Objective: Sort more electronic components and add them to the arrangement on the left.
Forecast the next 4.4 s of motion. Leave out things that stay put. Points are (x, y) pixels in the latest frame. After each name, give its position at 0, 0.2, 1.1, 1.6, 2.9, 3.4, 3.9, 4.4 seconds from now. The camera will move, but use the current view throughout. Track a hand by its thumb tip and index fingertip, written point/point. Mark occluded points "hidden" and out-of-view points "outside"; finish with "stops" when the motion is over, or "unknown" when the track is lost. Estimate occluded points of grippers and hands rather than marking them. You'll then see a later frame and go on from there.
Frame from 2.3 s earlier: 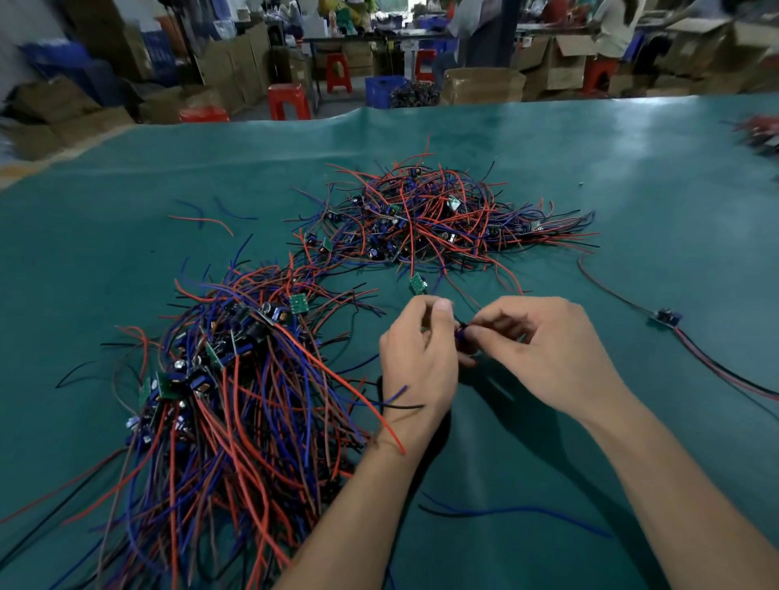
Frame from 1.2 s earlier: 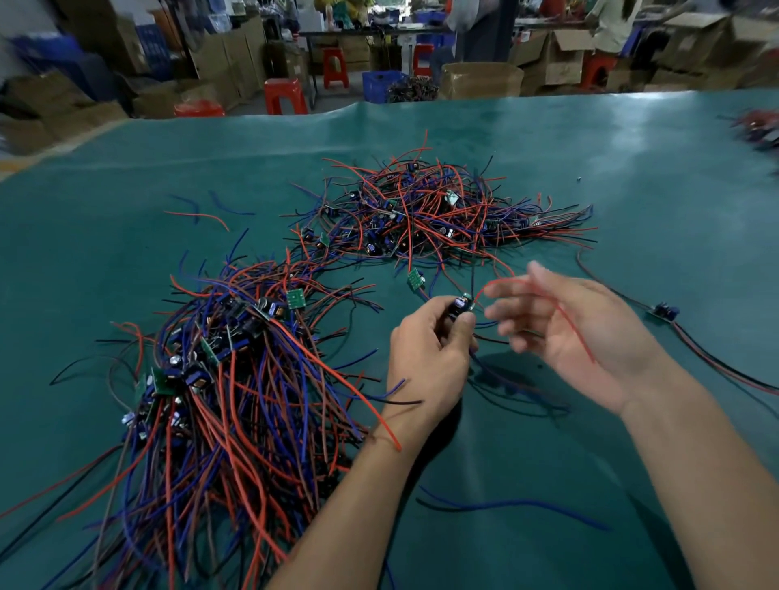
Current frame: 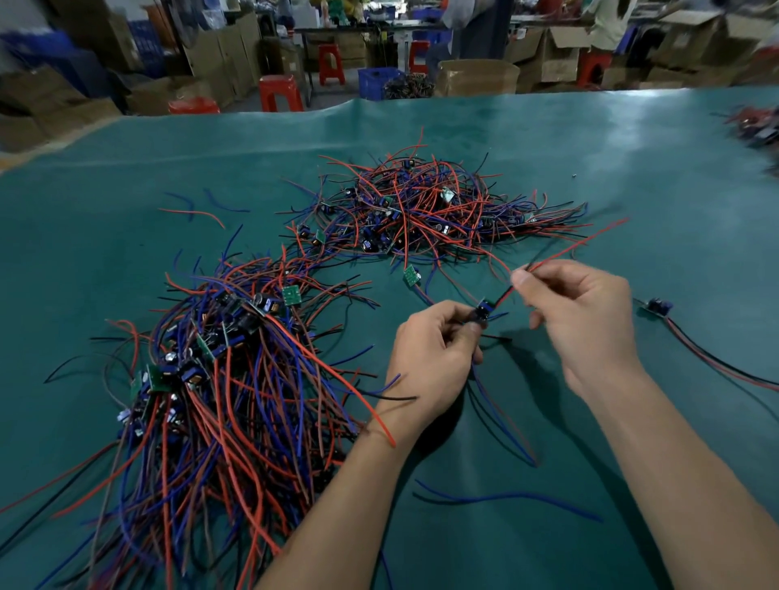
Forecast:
small circuit board with wires: (483, 311) (491, 316) (452, 287) (492, 285) hidden hidden hidden hidden
small circuit board with wires: (411, 276) (411, 276) (411, 276) (411, 276) (465, 256) (472, 300) (470, 298) (484, 308)
left hand: (473, 324)/(485, 325) (480, 325)/(490, 333) (439, 299)/(450, 317) (469, 314)/(476, 330) (443, 298)/(451, 318) (464, 286)/(463, 334) (469, 309)/(468, 326) (473, 319)/(476, 339)
right hand: (513, 273)/(517, 278) (582, 249)/(588, 256) (506, 299)/(502, 282) (483, 290)/(487, 290) (459, 248)/(458, 243) (471, 289)/(457, 262) (475, 284)/(474, 272) (543, 253)/(552, 250)

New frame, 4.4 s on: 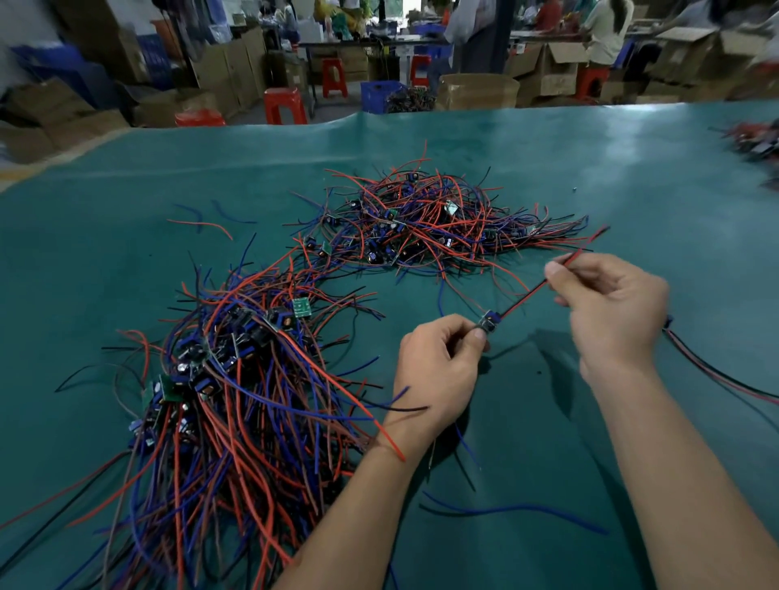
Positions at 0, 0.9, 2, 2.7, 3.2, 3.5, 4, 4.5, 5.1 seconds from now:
small circuit board with wires: (489, 321) (475, 298) hidden hidden hidden hidden hidden hidden hidden
small circuit board with wires: hidden hidden (388, 254) (517, 272) (475, 305) (478, 314) (498, 324) (472, 301) (594, 158)
left hand: (478, 331)/(481, 351) (463, 318)/(466, 340) (462, 331)/(471, 337) (439, 308)/(449, 308) (465, 327)/(476, 333) (466, 326)/(481, 337) (480, 338)/(490, 351) (459, 320)/(472, 332) (472, 330)/(484, 342)
right hand: (546, 266)/(555, 264) (467, 305)/(471, 308) (388, 270)/(390, 248) (523, 273)/(511, 257) (485, 300)/(488, 288) (486, 301)/(491, 282) (602, 263)/(613, 265) (466, 304)/(465, 315) (588, 117)/(581, 147)

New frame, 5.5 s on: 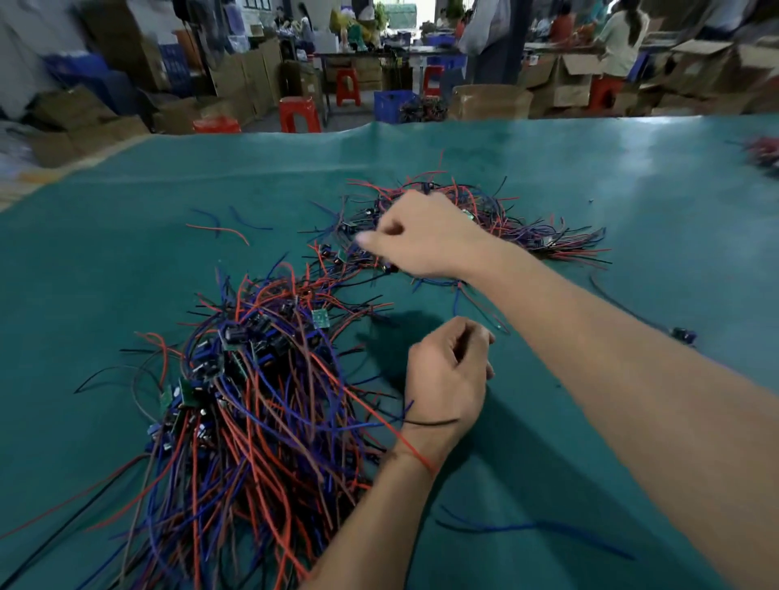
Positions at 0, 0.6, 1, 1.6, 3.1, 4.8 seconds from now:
small circuit board with wires: hidden hidden (483, 273) (469, 319) (512, 333) (388, 127)
left hand: (479, 329)/(493, 347) (475, 328)/(487, 345) (451, 311)/(452, 311) (465, 325)/(472, 322) (485, 341)/(498, 351) (490, 345)/(497, 353)
right hand: (356, 236)/(389, 261) (451, 248)/(455, 245) (478, 268)/(491, 274) (477, 342)/(479, 352) (505, 310)/(510, 313) outside

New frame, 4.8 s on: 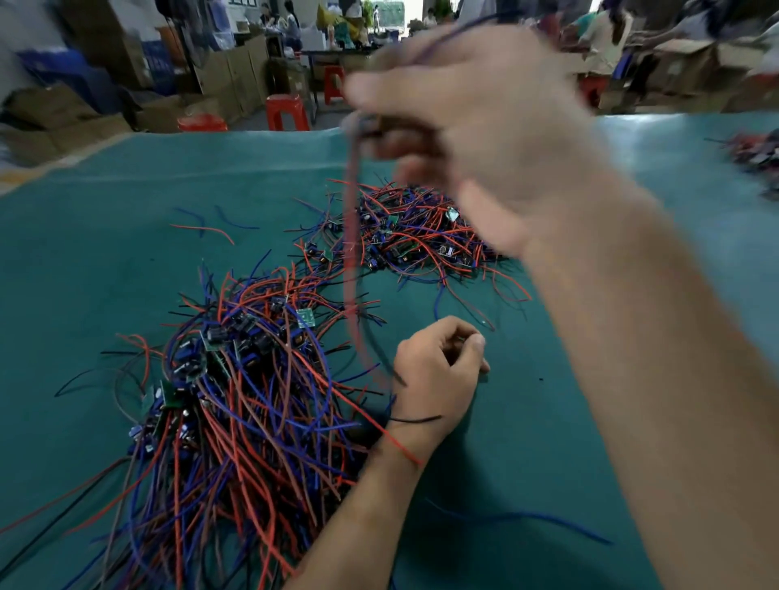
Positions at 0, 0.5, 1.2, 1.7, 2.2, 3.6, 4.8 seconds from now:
small circuit board with wires: (363, 124) (224, 317) stops
small circuit board with wires: hidden hidden (525, 241) (472, 324) (474, 315) (488, 326) (544, 281)
left hand: (474, 340)/(481, 349) (470, 340)/(472, 329) (466, 340)/(468, 325) (454, 303)/(469, 323) (468, 336)/(475, 315) (481, 335)/(488, 363) (483, 332)/(488, 362)
right hand: outside (462, 272)/(454, 250) (523, 239)/(523, 226) (480, 318)/(471, 313) (472, 325)/(479, 284) (510, 286)/(515, 306) (540, 269)/(545, 278)

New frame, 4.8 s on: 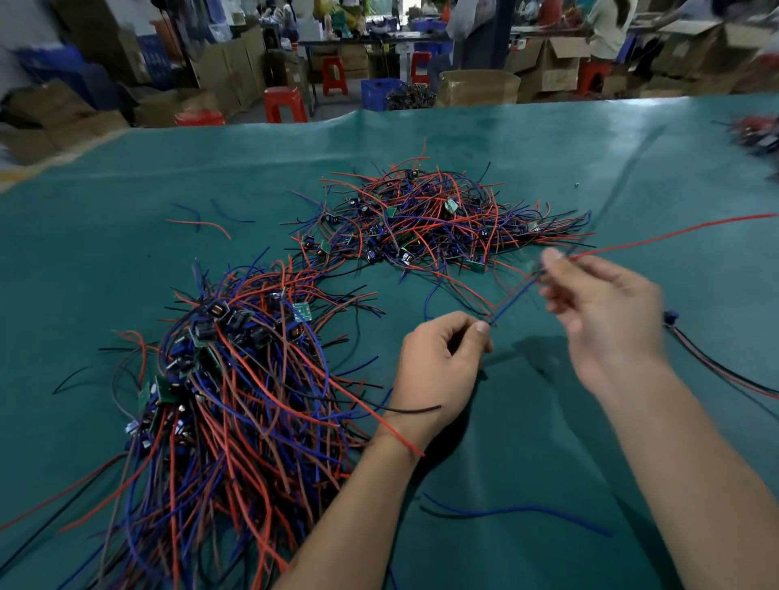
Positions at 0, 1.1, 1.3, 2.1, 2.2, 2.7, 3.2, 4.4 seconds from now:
small circuit board with wires: (477, 265) (476, 267) (506, 260) (469, 312) (469, 315) (487, 309) (482, 317) (496, 296)
left hand: (482, 323)/(487, 353) (467, 325)/(472, 337) (463, 327)/(471, 335) (464, 323)/(470, 312) (463, 326)/(472, 315) (461, 335)/(463, 317) (483, 330)/(489, 337) (477, 318)/(485, 347)
right hand: (540, 257)/(545, 266) (472, 269)/(468, 265) (499, 257)/(504, 260) (477, 315)/(475, 304) (472, 312)/(480, 303) (494, 299)/(495, 293) (490, 304)/(486, 295) (486, 300)/(490, 296)

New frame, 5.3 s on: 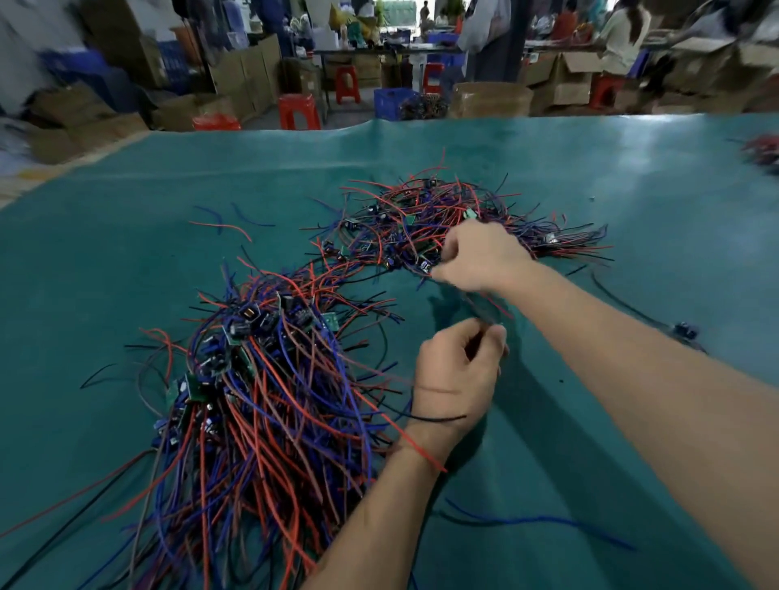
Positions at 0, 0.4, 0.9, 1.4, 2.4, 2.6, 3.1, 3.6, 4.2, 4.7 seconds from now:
small circuit board with wires: (425, 264) (458, 272) (468, 302) (510, 334) (528, 346) (525, 343) (512, 323) (603, 160) hidden hidden
small circuit board with wires: hidden hidden (497, 289) (497, 289) (497, 289) (497, 289) (497, 289) (497, 289) (501, 286) (478, 324)
left hand: (494, 326)/(497, 358) (485, 322)/(487, 346) (471, 312)/(487, 332) (493, 343)/(500, 338) (507, 347)/(513, 357) (501, 345)/(508, 352) (497, 335)/(506, 343) (500, 342)/(503, 358) (486, 339)/(496, 341) (488, 325)/(486, 330)
right hand: (432, 272)/(445, 264) (491, 292)/(493, 289) (486, 364)/(496, 355) (506, 317)/(506, 324) (601, 285)/(612, 287) (657, 281)/(671, 285) (504, 319)/(504, 317) (607, 126)/(598, 128) (481, 295)/(488, 292) (486, 315)/(476, 310)

